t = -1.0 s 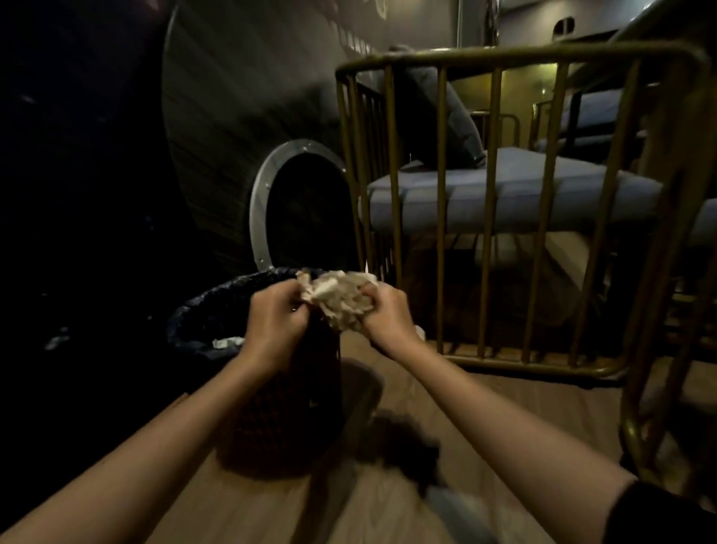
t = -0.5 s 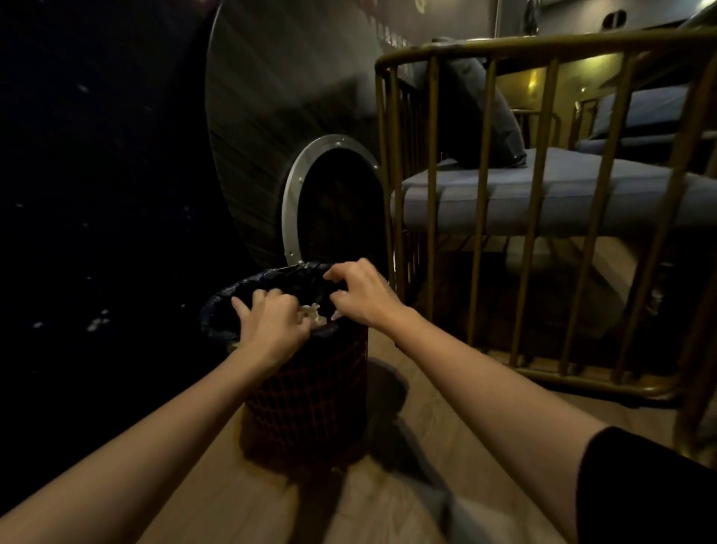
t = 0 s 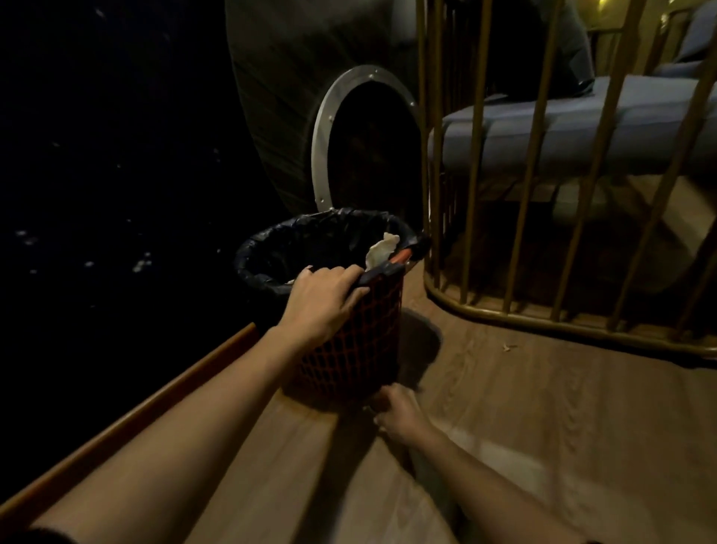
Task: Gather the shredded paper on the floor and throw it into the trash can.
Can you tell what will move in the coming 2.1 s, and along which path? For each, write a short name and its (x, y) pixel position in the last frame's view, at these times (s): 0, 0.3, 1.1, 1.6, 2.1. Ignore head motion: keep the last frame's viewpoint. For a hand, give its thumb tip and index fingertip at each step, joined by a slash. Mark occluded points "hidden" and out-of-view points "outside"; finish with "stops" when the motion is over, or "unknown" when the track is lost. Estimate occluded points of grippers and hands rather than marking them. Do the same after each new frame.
left hand: (366, 283)/(360, 276) (362, 278)/(354, 271) (355, 280)/(351, 259) (361, 284)/(358, 262) (353, 278)/(359, 257)
right hand: (376, 418)/(371, 404) (381, 405)/(378, 399) (504, 350)/(497, 355) (469, 363)/(463, 370) (364, 261)/(361, 256)

